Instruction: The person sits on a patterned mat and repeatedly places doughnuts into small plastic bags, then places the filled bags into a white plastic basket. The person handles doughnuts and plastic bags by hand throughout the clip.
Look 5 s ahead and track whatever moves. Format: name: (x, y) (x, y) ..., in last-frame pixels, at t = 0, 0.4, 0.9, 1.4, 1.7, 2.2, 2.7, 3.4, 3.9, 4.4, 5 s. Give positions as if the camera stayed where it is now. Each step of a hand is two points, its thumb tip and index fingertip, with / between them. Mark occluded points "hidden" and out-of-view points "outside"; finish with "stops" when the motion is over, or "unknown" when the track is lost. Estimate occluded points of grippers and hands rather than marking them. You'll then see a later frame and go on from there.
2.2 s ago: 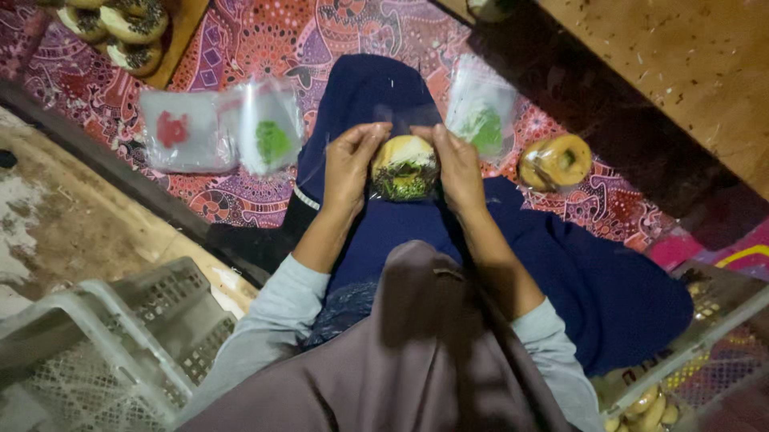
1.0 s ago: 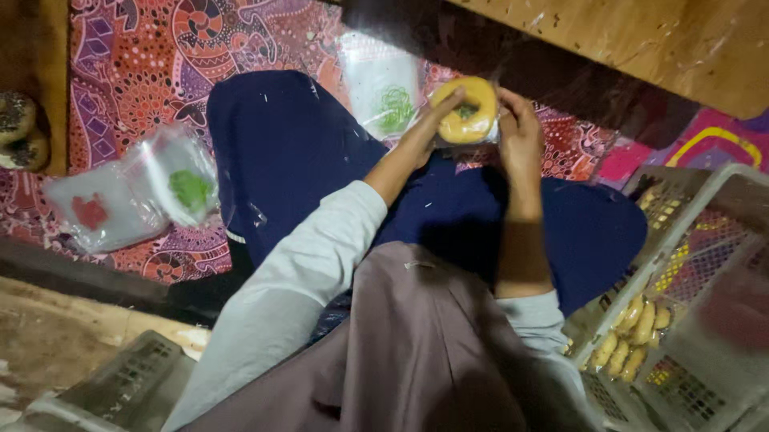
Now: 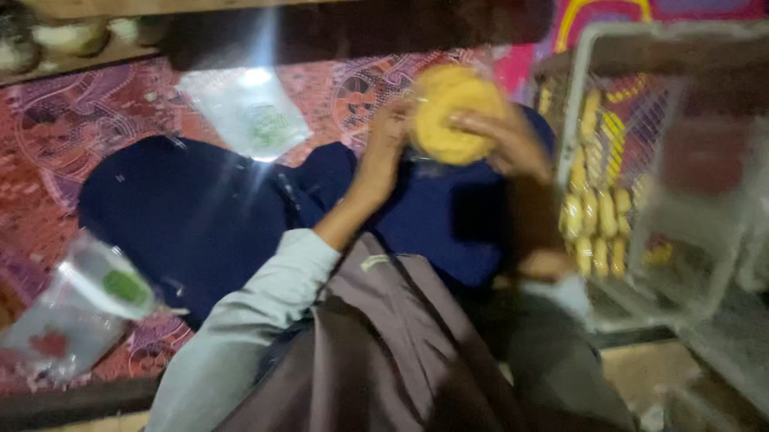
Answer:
bagged sprinkle doughnut: (454, 114) (657, 157) (606, 100) (582, 107) (582, 107) (582, 107) hidden hidden hidden hidden hidden
stack of bagged doughnuts: (445, 125) (628, 161) hidden hidden hidden hidden hidden hidden hidden hidden hidden
chocolate sprinkle and cream doughnut: hidden hidden hidden hidden hidden hidden outside outside (58, 21) (128, 271) (144, 219)
clear plastic bag with green print: hidden (256, 119) (258, 110) (340, 84) (254, 69) outside outside outside (91, 22) (127, 255) (139, 212)
left hand: (398, 127)/(403, 101) (226, 95)/(216, 88) (240, 93)/(230, 93) (323, 109)/(331, 95) (231, 58)/outside outside outside outside (164, 107)/(109, 82) (93, 238)/(92, 223) (136, 247)/(113, 236)
right hand: (459, 120)/(474, 73) (543, 172)/(572, 157) (587, 108)/(601, 95) (406, 92)/(425, 26) (272, 60)/(253, 43) (220, 29)/outside outside outside (111, 66)/outside (100, 257)/(95, 251) (209, 224)/(191, 180)

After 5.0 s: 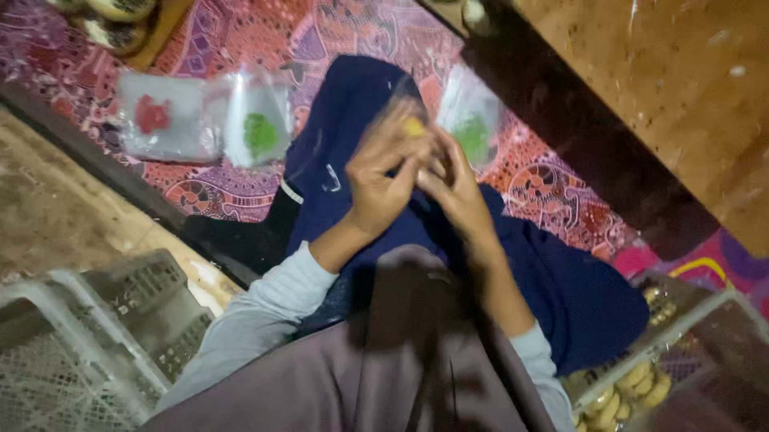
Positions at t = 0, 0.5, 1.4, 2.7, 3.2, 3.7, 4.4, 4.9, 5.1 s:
chocolate sprinkle and cream doughnut: (411, 134) (393, 135) (386, 157) hidden (527, 167) stops
clear plastic bag with green print: (408, 126) (397, 125) (389, 156) hidden (525, 168) stops
chocolate sprinkle and cream doughnut: hidden hidden hidden hidden hidden outside outside (539, 18) (450, 84)
clear plastic bag with green print: hidden hidden hidden (551, 100) outside outside outside (539, 27) (450, 87)
left hand: (406, 150)/(400, 128) (363, 109)/(386, 95) (353, 171)/(350, 178) (522, 96)/(531, 77) outside outside outside (515, 112)/(522, 74) (438, 117)/(445, 97)
right hand: (428, 175)/(441, 137) (404, 150)/(417, 111) (413, 163)/(425, 179) (545, 105)/(550, 80) outside outside (546, 22)/outside (501, 70)/(547, 14) (449, 117)/(453, 85)

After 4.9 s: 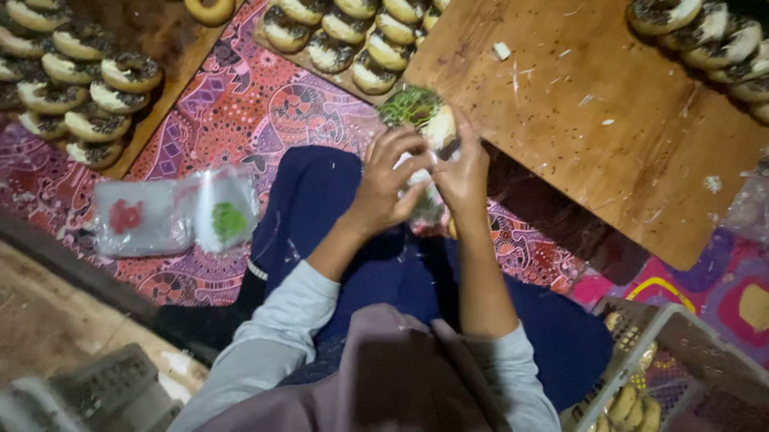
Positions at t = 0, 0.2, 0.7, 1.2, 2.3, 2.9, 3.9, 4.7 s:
chocolate sprinkle and cream doughnut: (421, 118) (368, 169) (326, 234) (340, 199) (433, 207) (480, 220) stops
clear plastic bag with green print: (417, 126) (365, 172) (323, 226) (338, 193) (431, 207) (478, 220) stops
chocolate sprinkle and cream doughnut: (663, 12) hidden hidden hidden hidden hidden hidden (478, 89)
clear plastic bag with green print: hidden hidden hidden hidden hidden (439, 181) (480, 74) (482, 72)
left hand: (431, 180)/(428, 152) (372, 192)/(373, 176) (318, 200)/(321, 191) (338, 214)/(328, 193) (412, 199)/(408, 193) (437, 180)/(439, 169) (464, 58)/(460, 48) (440, 54)/(480, 44)
right hand: (416, 149)/(443, 105) (381, 190)/(382, 164) (324, 211)/(310, 192) (365, 222)/(372, 187) (446, 195)/(443, 198) (445, 171)/(452, 163) (613, 53)/(654, 22) (479, 111)/(521, 64)

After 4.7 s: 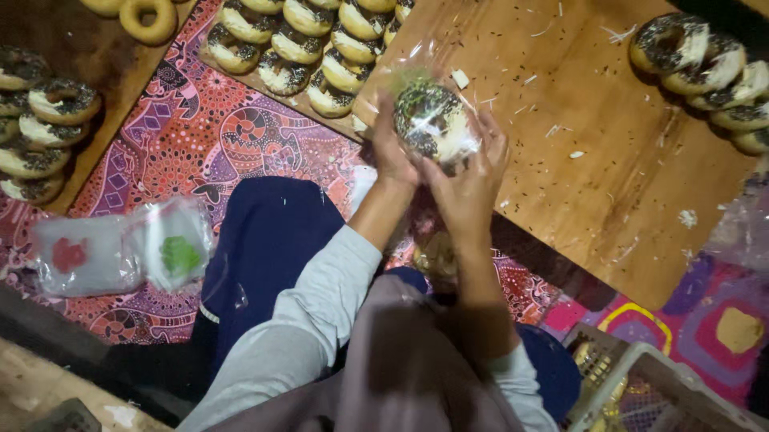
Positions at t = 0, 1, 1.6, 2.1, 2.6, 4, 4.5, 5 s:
chocolate sprinkle and cream doughnut: (424, 261) (424, 261) (424, 261) (424, 261) (424, 261) (438, 268) (438, 301) (614, 401)
chocolate sprinkle and cream doughnut: (435, 254) (435, 254) (435, 254) (435, 254) (435, 254) (435, 268) (438, 292) (614, 397)
chocolate sprinkle and cream doughnut: (435, 121) (265, 291) (308, 263) (304, 265) (315, 304) (435, 278) (443, 289) (623, 403)
clear plastic bag with green print: (429, 114) (265, 279) (307, 257) (304, 263) (314, 307) (434, 281) (441, 293) (619, 399)
left hand: (386, 91)/(430, 79) (261, 246)/(267, 240) (273, 276)/(248, 251) (276, 263)/(268, 275) (283, 325)/(279, 334) (434, 274)/(433, 243) (437, 290)/(435, 255) (498, 313)/(500, 281)
right hand: (426, 157)/(466, 112) (260, 273)/(251, 262) (327, 273)/(327, 247) (344, 242)/(349, 261) (349, 311)/(354, 320) (473, 267)/(471, 260) (514, 281)/(543, 271) (631, 411)/(656, 387)

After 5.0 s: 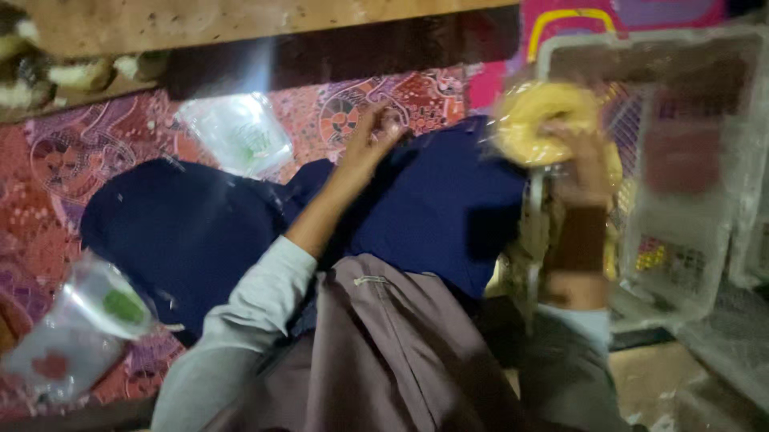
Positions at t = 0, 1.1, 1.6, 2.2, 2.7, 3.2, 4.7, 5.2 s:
chocolate sprinkle and cream doughnut: hidden hidden hidden hidden hidden hidden (41, 96) (92, 301)
clear plastic bag with green print: hidden (244, 134) (211, 148) (156, 116) (164, 35) outside (38, 102) (79, 291)
left hand: (394, 137)/(383, 107) (250, 139)/(246, 127) (170, 147)/(182, 150) (161, 93)/(150, 87) (226, 63)/(212, 45) outside (195, 160)/(142, 123) (93, 247)/(98, 233)
right hand: (554, 124)/(575, 80) (272, 116)/(281, 81) (252, 98)/(258, 101) (194, 78)/(198, 77) (225, 45)/(194, 19) outside (158, 94)/(132, 40) (92, 261)/(89, 256)

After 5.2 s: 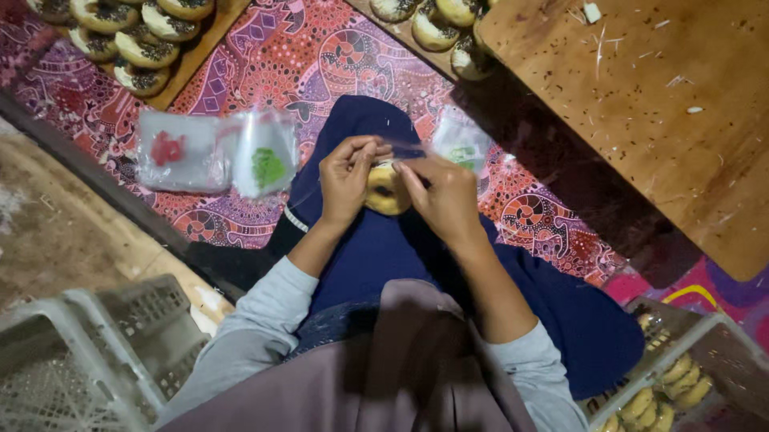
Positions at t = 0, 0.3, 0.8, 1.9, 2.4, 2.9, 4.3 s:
chocolate sprinkle and cream doughnut: (387, 188) (398, 192) (383, 179) (440, 137) (452, 183) (531, 207) (531, 207)
clear plastic bag with green print: (389, 175) (400, 183) (388, 170) (440, 139) (452, 185) (531, 207) (531, 207)
clear plastic bag with green print: hidden hidden hidden hidden (462, 139) (461, 152) (558, 173)
left hand: (373, 143)/(382, 138) (387, 169)/(393, 163) (358, 139)/(358, 118) (390, 132)/(390, 136) (433, 185)/(432, 184) (466, 141)/(467, 139) (555, 156)/(558, 151)
right hand: (398, 162)/(398, 156) (425, 153)/(421, 128) (413, 183)/(405, 168) (465, 114)/(452, 129) (465, 174)/(473, 163) (492, 162)/(504, 141) (591, 170)/(589, 159)

